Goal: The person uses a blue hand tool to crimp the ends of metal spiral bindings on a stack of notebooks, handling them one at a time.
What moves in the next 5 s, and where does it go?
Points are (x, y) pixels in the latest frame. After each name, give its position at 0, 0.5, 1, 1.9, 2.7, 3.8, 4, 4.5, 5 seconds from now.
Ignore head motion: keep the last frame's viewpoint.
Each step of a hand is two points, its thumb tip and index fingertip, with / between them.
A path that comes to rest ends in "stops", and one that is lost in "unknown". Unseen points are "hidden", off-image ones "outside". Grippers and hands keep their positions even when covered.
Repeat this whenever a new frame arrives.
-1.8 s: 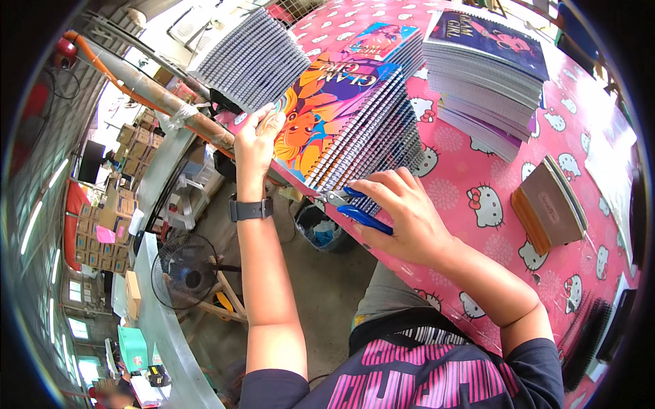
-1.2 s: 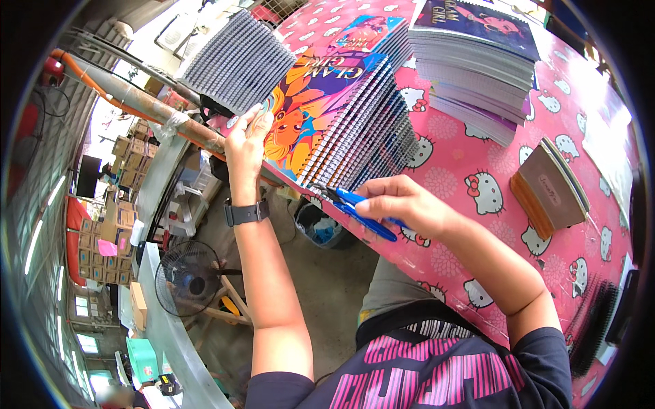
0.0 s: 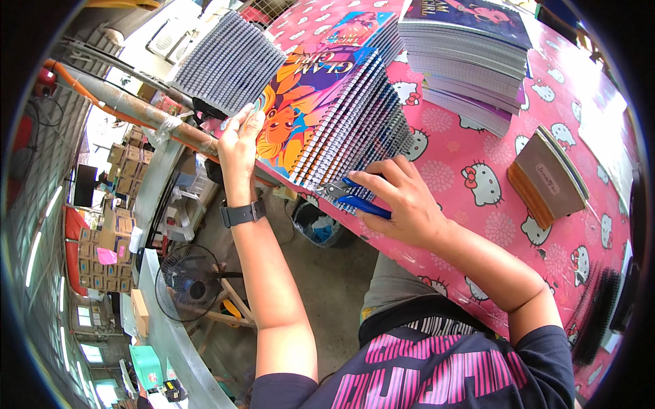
blue-handled cutting pliers: (347, 195) (351, 203) (355, 207) (363, 206) (363, 207) (367, 210) (369, 219) (369, 213) (373, 215)
right hand: (363, 212)/(357, 179) (363, 220)/(358, 208) (365, 226)/(360, 208) (374, 219)/(366, 190) (371, 220)/(366, 190) (378, 225)/(372, 197) (374, 226)/(368, 222) (379, 229)/(372, 198) (380, 228)/(375, 202)

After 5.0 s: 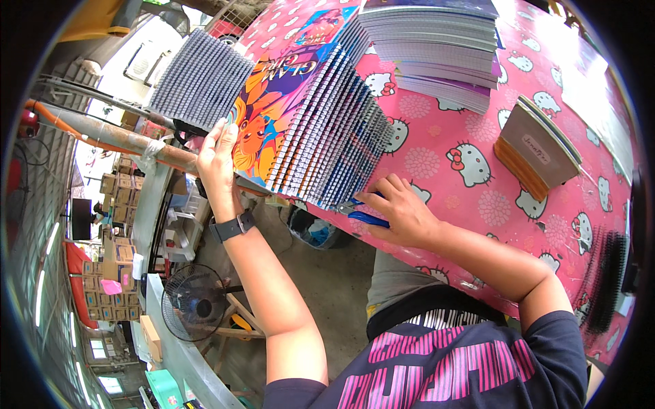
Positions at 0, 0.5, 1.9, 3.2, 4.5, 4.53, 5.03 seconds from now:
right hand: (371, 223)/(362, 197) (373, 226)/(366, 201) (378, 225)/(371, 199) (380, 227)/(374, 204) (378, 230)/(382, 220) (376, 226)/(380, 220) (376, 226)/(375, 209)

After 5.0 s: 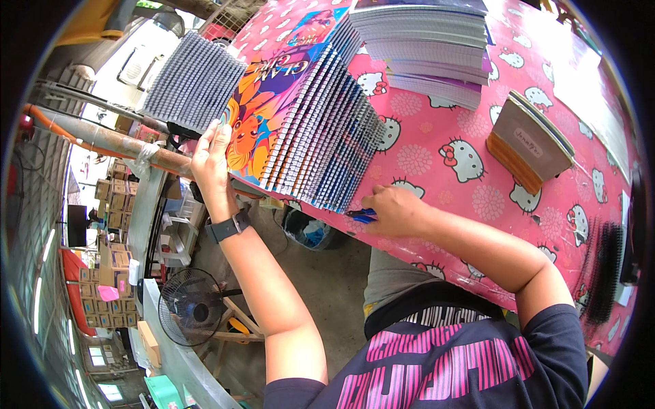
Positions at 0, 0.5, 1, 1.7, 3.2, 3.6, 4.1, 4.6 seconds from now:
blue-handled cutting pliers: (364, 216) (401, 216) (428, 216) (424, 120) (431, 154) (439, 167) (439, 167) (449, 167)
stack of spiral notebooks with orange Glam Girl cover: (293, 121) (293, 121) (293, 123) (321, 113) (318, 113) (328, 111) (319, 112) (311, 114)
right hand: (371, 223)/(369, 206) (406, 229)/(403, 200) (431, 231)/(425, 204) (408, 104)/(403, 112) (423, 157)/(430, 142) (388, 208)/(385, 204) (372, 206)/(371, 202) (458, 192)/(455, 156)

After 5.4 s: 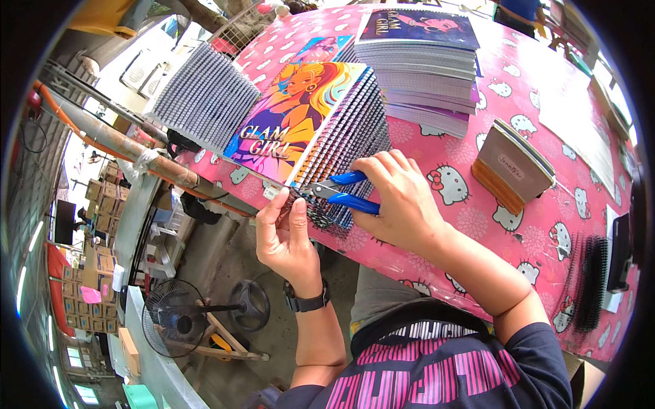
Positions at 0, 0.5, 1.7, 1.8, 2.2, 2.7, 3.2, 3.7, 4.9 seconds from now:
blue-handled cutting pliers: (342, 190) (345, 192) (350, 202) (352, 203) (360, 201) (359, 208) (361, 211) (362, 210) (356, 217)
bunch of black spiral wire offcuts: hidden hidden hidden hidden (293, 226) hidden hidden hidden (308, 217)
left hand: (299, 203)/(283, 192) (300, 205)/(282, 195) (311, 212)/(292, 205) (311, 212)/(293, 206) (269, 219)/(285, 213) (302, 209)/(310, 207) (291, 208)/(308, 209) (285, 212)/(306, 218) (273, 216)/(300, 216)
right hand: (362, 209)/(362, 171) (360, 210)/(365, 186) (366, 214)/(372, 190) (368, 218)/(373, 194) (376, 216)/(376, 185) (374, 226)/(376, 201) (372, 224)/(375, 201) (373, 225)/(375, 200) (370, 230)/(374, 209)

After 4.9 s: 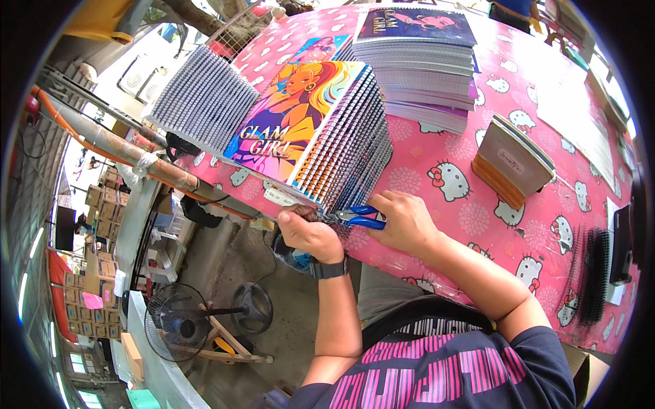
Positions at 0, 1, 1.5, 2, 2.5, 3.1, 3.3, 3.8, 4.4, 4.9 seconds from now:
blue-handled cutting pliers: (358, 216) (360, 218) (360, 219) (362, 221) (366, 223) (366, 222) (364, 224) (404, 191) stops
bunch of black spiral wire offcuts: (310, 216) (323, 219) (322, 218) (321, 218) (320, 218) (319, 219) (318, 219) (312, 230) (258, 231) hidden
left hand: (275, 216)/(302, 215) (298, 212)/(316, 201) (294, 212)/(315, 201) (293, 213)/(314, 203) (293, 212)/(313, 200) (291, 213)/(316, 210) (290, 213)/(315, 212) (295, 218)/(299, 215) (234, 216)/(249, 221) (244, 234)/(240, 237)
right hand: (372, 228)/(375, 207) (371, 224)/(377, 205) (375, 227)/(377, 207) (374, 234)/(378, 212) (379, 237)/(382, 216) (381, 235)/(381, 211) (378, 234)/(380, 214) (394, 203)/(396, 196) stops

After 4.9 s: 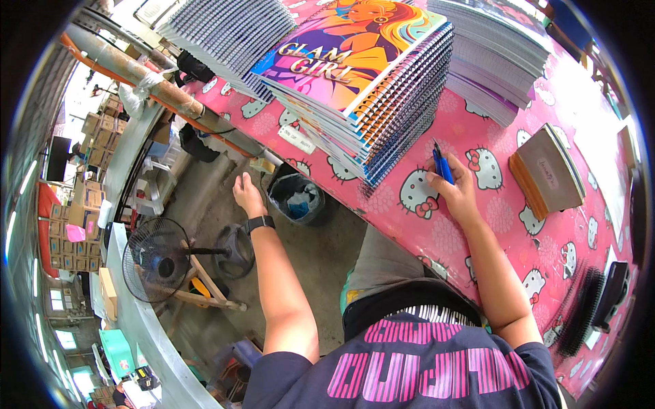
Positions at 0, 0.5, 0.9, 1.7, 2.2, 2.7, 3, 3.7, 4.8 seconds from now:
blue-handled cutting pliers: (442, 167) (408, 188) (401, 186) (397, 190) (399, 188) (400, 188) (395, 191) (399, 189) (442, 183)
bunch of black spiral wire offcuts: hidden hidden hidden (350, 199) (348, 198) (345, 198) (360, 204) (359, 202) (276, 192)
left hand: (245, 173)/(239, 175) (371, 192)/(357, 179) (364, 191)/(357, 182) (367, 192)/(357, 186) (366, 192)/(354, 186) (364, 191)/(353, 186) (369, 199)/(363, 192) (370, 198)/(365, 193) (289, 185)/(283, 178)
right hand: (429, 178)/(432, 171) (420, 204)/(423, 175) (409, 201)/(417, 181) (409, 203)/(414, 186) (413, 200)/(418, 178) (415, 199)/(418, 180) (410, 202)/(413, 183) (417, 196)/(420, 179) (441, 197)/(448, 179)

